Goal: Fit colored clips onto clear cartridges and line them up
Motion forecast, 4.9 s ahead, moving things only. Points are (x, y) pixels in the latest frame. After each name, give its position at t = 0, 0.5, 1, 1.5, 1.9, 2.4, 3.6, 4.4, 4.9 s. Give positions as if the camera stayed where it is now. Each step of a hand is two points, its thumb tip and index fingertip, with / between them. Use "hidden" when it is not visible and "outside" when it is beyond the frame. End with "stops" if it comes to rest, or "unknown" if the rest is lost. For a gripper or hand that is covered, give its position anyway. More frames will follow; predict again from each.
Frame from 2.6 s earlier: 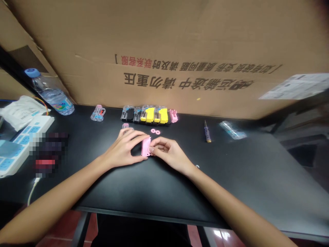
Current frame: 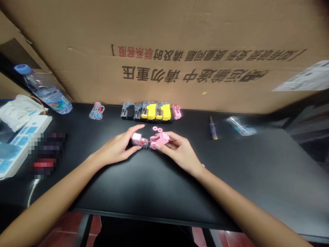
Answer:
pink plastic clip: (160, 140) (159, 141) (159, 140) (159, 141) (160, 141) (160, 141) (154, 139) (153, 137) (149, 143)
clear cartridge with pink cap: (140, 141) (145, 138) (144, 138) (144, 139) (143, 135) (143, 137) (146, 135) (144, 131) (140, 135)
left hand: (139, 147)/(143, 125) (147, 147)/(147, 135) (148, 149)/(145, 139) (148, 150)/(146, 138) (150, 145)/(145, 134) (150, 147)/(146, 134) (149, 145)/(147, 148) (148, 144)/(143, 141) (147, 146)/(144, 142)
right hand: (154, 145)/(154, 137) (153, 146)/(152, 138) (153, 144)/(154, 139) (153, 146)/(155, 140) (153, 144)/(157, 140) (152, 144)/(157, 141) (162, 144)/(152, 142) (156, 138)/(160, 132) (149, 144)/(157, 140)

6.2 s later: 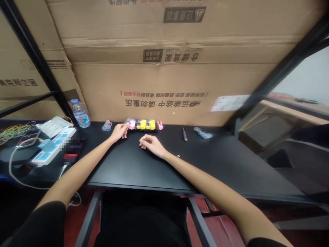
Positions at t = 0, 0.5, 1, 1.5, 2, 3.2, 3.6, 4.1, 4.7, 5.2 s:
pink plastic clip: (160, 126) (160, 126) (159, 125) (165, 128) (148, 135) (140, 140) (139, 139) (141, 143) (139, 140) (137, 139)
clear cartridge with pink cap: (107, 126) (107, 126) (109, 127) (124, 141) hidden hidden hidden hidden hidden hidden
small pink ring: (149, 136) (149, 136) (149, 136) (149, 136) hidden (148, 137) (147, 137) (144, 140) (142, 138) hidden
left hand: (129, 122)/(127, 130) (125, 123)/(123, 130) (113, 127)/(113, 129) (131, 135)/(127, 140) (142, 142)/(142, 128) (141, 147)/(142, 132) (141, 147)/(142, 134) (143, 149)/(145, 137) (139, 147)/(142, 134) (138, 145)/(140, 132)
right hand: (138, 141)/(140, 142) (141, 140)/(142, 142) (161, 128)/(159, 124) (162, 127)/(168, 131) (148, 135)/(149, 127) (148, 140)/(145, 140) (148, 140)/(145, 140) (143, 140)/(144, 140) (148, 136)/(146, 134) (146, 141)/(142, 141)

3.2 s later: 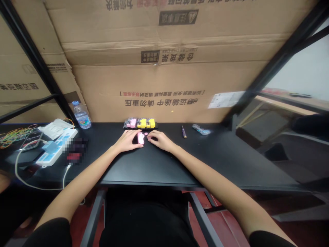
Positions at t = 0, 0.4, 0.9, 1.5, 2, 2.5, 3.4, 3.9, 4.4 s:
pink plastic clip: (141, 139) (140, 138) (142, 141) (140, 139) (138, 138) (140, 139) (143, 140) (140, 136) (147, 136)
left hand: (143, 146)/(142, 131) (142, 146)/(143, 133) (144, 147)/(146, 135) (141, 145)/(143, 133) (139, 144)/(141, 131) (141, 145)/(144, 133) (142, 146)/(147, 135) (142, 144)/(140, 131) (131, 130)/(130, 129)

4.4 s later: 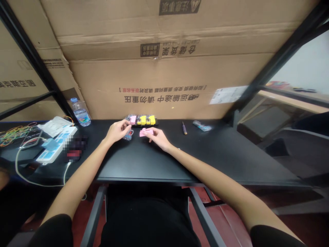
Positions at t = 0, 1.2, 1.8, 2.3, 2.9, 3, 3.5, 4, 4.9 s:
clear cartridge with pink cap: (129, 135) (136, 133) (135, 133) (134, 132) (135, 132) stops
left hand: (131, 127)/(130, 126) (137, 138)/(137, 132) (138, 138)/(137, 131) (137, 137)/(137, 129) (139, 139)/(139, 131) (139, 139)/(139, 131) (140, 138)/(139, 131) (140, 139)/(139, 131) (138, 133)/(140, 127)
right hand: (144, 132)/(143, 132) (149, 127)/(147, 129) (145, 131)/(144, 130) (144, 133)/(143, 131) (143, 136)/(142, 133) (143, 135)/(142, 133) (143, 135)/(142, 133) (144, 135)/(142, 133) (143, 132)/(142, 133)

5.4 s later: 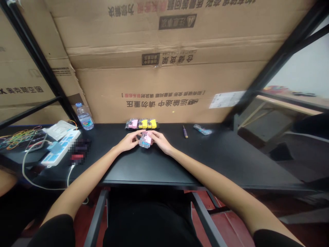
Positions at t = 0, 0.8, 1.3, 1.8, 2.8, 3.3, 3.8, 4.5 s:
pink plastic clip: (148, 139) (146, 134) (145, 132) (147, 129) (142, 124) stops
clear cartridge with pink cap: (144, 141) (142, 128) (139, 129) (140, 128) (137, 124) (138, 122) stops
left hand: (141, 140)/(146, 130) (141, 133)/(139, 138) (137, 132)/(137, 136) (137, 132)/(134, 138) (137, 130)/(138, 135) (138, 134)/(140, 135) (128, 130)/(126, 137) (133, 133)/(135, 132)
right hand: (148, 133)/(145, 133) (145, 136)/(146, 138) (147, 134)/(146, 136) (150, 130)/(150, 134) (144, 132)/(141, 130) (145, 125)/(143, 125) (165, 124)/(164, 124) (164, 129)/(162, 128)

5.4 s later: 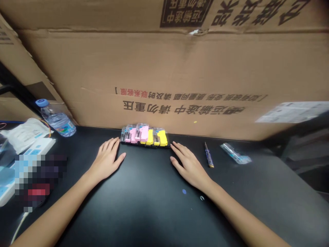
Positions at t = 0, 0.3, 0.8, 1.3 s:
left hand: (124, 153)/(122, 139) (127, 156)/(123, 138) (131, 160)/(120, 140) (134, 168)/(125, 147)
right hand: (172, 158)/(168, 145) (171, 159)/(168, 146) (166, 162)/(172, 142) (162, 171)/(171, 148)

